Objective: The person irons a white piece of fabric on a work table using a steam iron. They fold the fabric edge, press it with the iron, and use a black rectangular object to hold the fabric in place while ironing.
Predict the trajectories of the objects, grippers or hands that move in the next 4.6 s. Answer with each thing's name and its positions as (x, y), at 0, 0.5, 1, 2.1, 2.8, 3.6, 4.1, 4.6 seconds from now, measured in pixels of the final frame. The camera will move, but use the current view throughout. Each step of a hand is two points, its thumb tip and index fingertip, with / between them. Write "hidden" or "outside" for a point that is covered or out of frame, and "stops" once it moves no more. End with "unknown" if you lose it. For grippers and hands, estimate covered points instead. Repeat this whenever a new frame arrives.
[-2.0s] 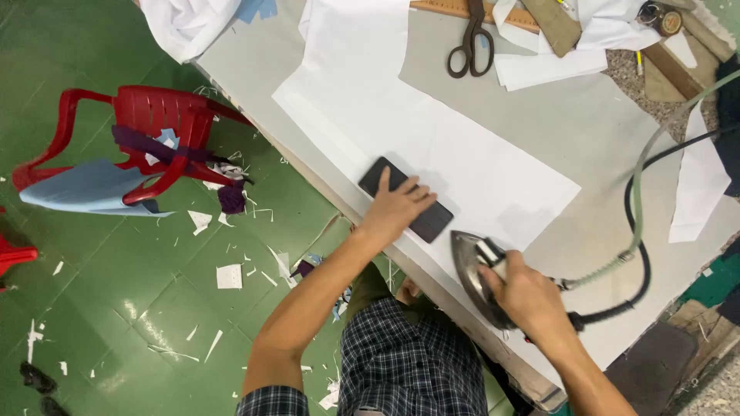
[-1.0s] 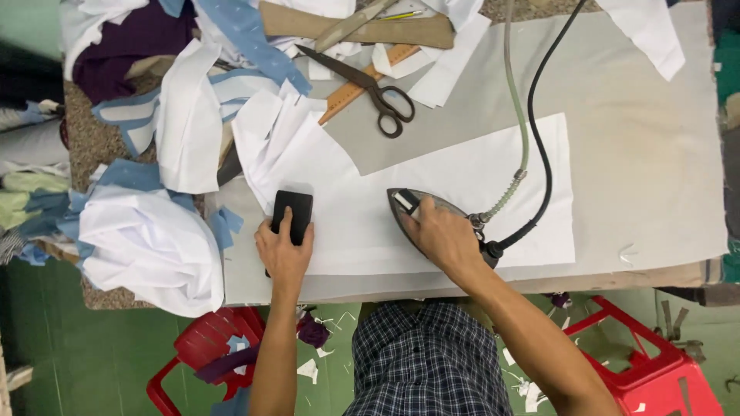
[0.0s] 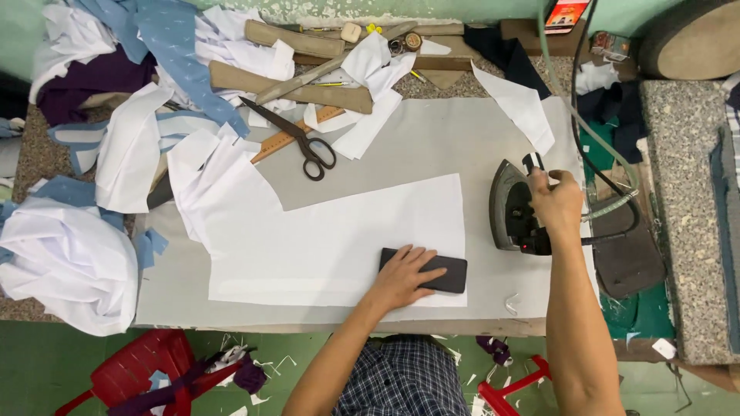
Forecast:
black rectangular block: (423, 270) (263, 228) (236, 224) (251, 202) stops
narrow white fabric strip: hidden hidden (357, 129) (337, 263) (341, 290) (301, 296) (320, 289) (323, 284)
left hand: (433, 293)/(445, 273) (284, 237)/(271, 215) (261, 229)/(244, 210) (340, 275)/(345, 277) (288, 329)/(292, 325) (308, 284)/(314, 278) (252, 280)/(262, 276) (240, 282)/(245, 278)
right hand: (530, 171)/(546, 177) (469, 210)/(487, 187) (300, 130)/(310, 131) (331, 317)/(327, 313) (376, 263)/(367, 262) (286, 335)/(287, 286) (382, 300)/(383, 295) (363, 290)/(363, 286)

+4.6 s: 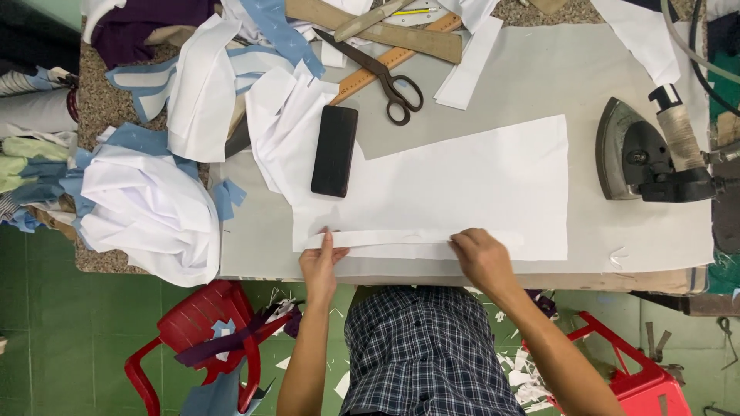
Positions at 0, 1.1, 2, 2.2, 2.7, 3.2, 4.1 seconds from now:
left hand: (327, 235)/(328, 231) (365, 257)/(349, 235) stops
right hand: (452, 243)/(452, 240) (482, 240)/(488, 228) (401, 256)/(405, 227) (427, 238)/(435, 221) (400, 231)/(405, 229) (518, 266)/(523, 260) (485, 249)/(483, 246)

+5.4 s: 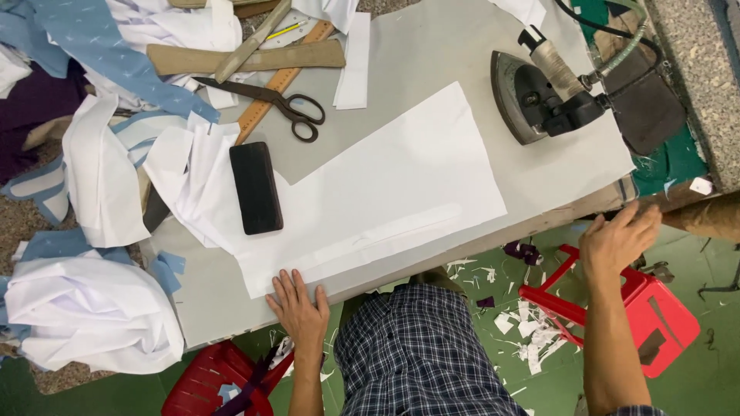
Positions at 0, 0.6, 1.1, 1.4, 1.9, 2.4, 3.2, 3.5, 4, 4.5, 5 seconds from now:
steam iron: (540, 96) (540, 96) (540, 96) (537, 92) (539, 98) (540, 174) (522, 207) (520, 210) (517, 212) (514, 212) (521, 213)
left hand: (320, 289)/(293, 271) (319, 281)/(293, 264) (257, 300)/(219, 290) (287, 330)/(272, 326) (458, 238)/(434, 218) (473, 243)/(442, 215) (483, 245)/(450, 216) (484, 245)/(452, 217) (483, 245)/(452, 217) (484, 245)/(453, 218) (377, 259)/(344, 246)
right hand: (604, 216)/(637, 202) (439, 239)/(446, 212) (477, 206)/(489, 185) (550, 87)/(570, 57) (542, 63)/(551, 65) (563, 178)/(554, 144) (528, 229)/(523, 194) (526, 232)/(520, 197) (522, 233)/(515, 200) (516, 236)/(511, 202) (517, 236)/(529, 212)

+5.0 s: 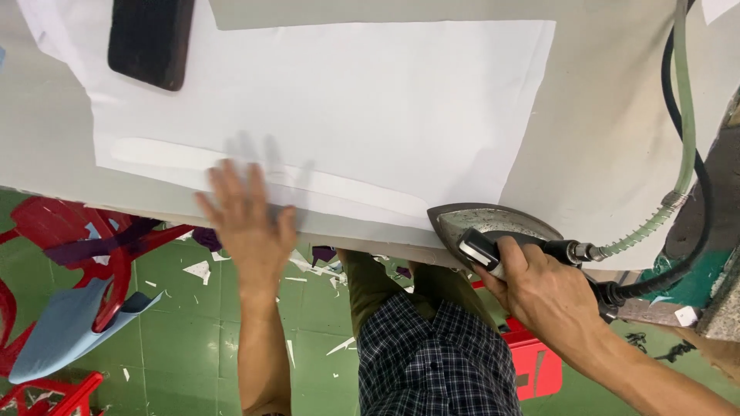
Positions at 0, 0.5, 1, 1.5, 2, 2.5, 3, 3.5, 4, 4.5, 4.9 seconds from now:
steam iron: (499, 245) (495, 244) (497, 244) (477, 245) (412, 206) (405, 217) (416, 210) (410, 209) (410, 204) (409, 203) (406, 200)
left hand: (291, 206)/(253, 164) (324, 220)/(299, 184) (320, 216)/(296, 173) (320, 212)/(296, 173) (321, 213)/(299, 172) (284, 222)/(254, 200) (242, 236)/(246, 232) (266, 218)/(254, 208) (291, 213)/(268, 181) (274, 204)/(248, 158) (274, 202)/(246, 158)
right hand: (477, 273)/(511, 254) (479, 265)/(509, 244) (484, 266)/(512, 245) (470, 260)/(493, 218) (397, 227)/(416, 192) (425, 257)/(426, 223) (487, 246)/(452, 209) (401, 234)/(407, 185) (398, 225)/(420, 193) (396, 229)/(424, 196) (397, 231)/(420, 189)

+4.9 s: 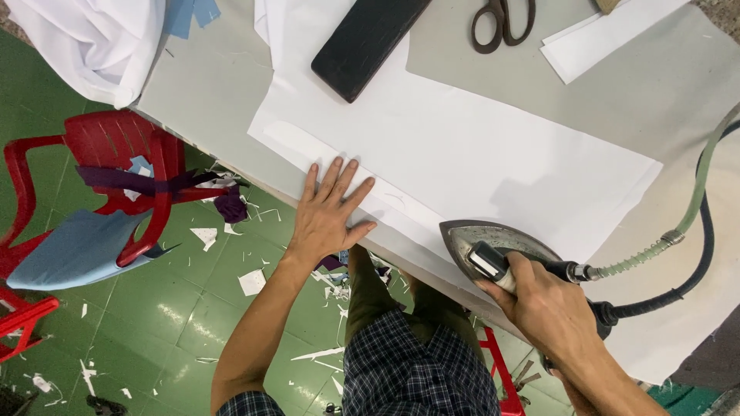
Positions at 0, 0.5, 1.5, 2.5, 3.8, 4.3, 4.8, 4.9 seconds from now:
steam iron: (503, 265) (449, 224) (446, 226) (443, 230) (446, 224) stops
black rectangular block: (371, 37) (371, 37) (336, 41) (176, 41) stops
left hand: (380, 221)/(374, 177) (379, 221)/(374, 175) (332, 90)/(336, 43) (225, 264)/(225, 248) (204, 163)/(166, 145) (340, 210)/(332, 163) (359, 213)/(353, 163) (360, 212)/(353, 164)
right hand: (484, 287)/(513, 259) (427, 246)/(453, 218) (425, 238)/(447, 217) (493, 274)/(459, 264) (431, 246)/(447, 201) (424, 246)/(440, 205) (438, 246)/(451, 209) (437, 244)/(448, 207)

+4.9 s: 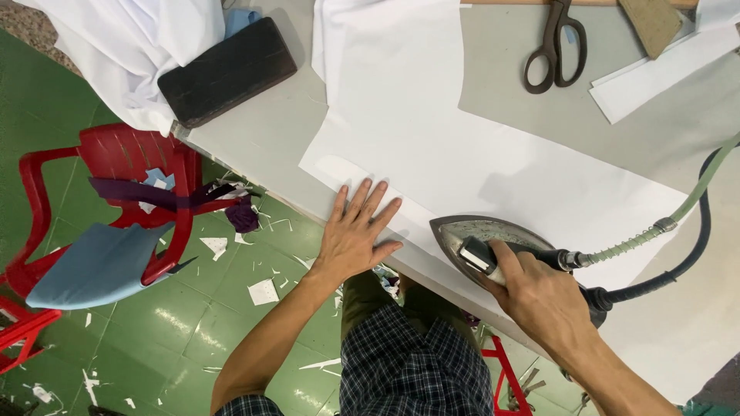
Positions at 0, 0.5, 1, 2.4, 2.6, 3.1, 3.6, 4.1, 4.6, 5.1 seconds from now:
steam iron: (495, 257) (476, 243) (473, 242) (447, 227) (445, 226) (425, 213) (419, 213) (421, 213) (419, 211) (385, 196)
left hand: (405, 244)/(401, 197) (375, 219)/(357, 175) (385, 238)/(381, 190) (362, 220)/(357, 175) (364, 220)/(357, 174) (362, 217)/(356, 176) (320, 198)/(298, 160) (349, 204)/(336, 155) (347, 200)/(333, 153) (344, 199)/(331, 156)
right hand: (485, 278)/(497, 242) (469, 262)/(473, 226) (465, 262)/(477, 228) (427, 247)/(451, 211) (428, 248)/(446, 207) (408, 231)/(428, 201) (401, 231)/(428, 201) (404, 232)/(433, 198) (403, 234)/(429, 198) (368, 212)/(394, 185)

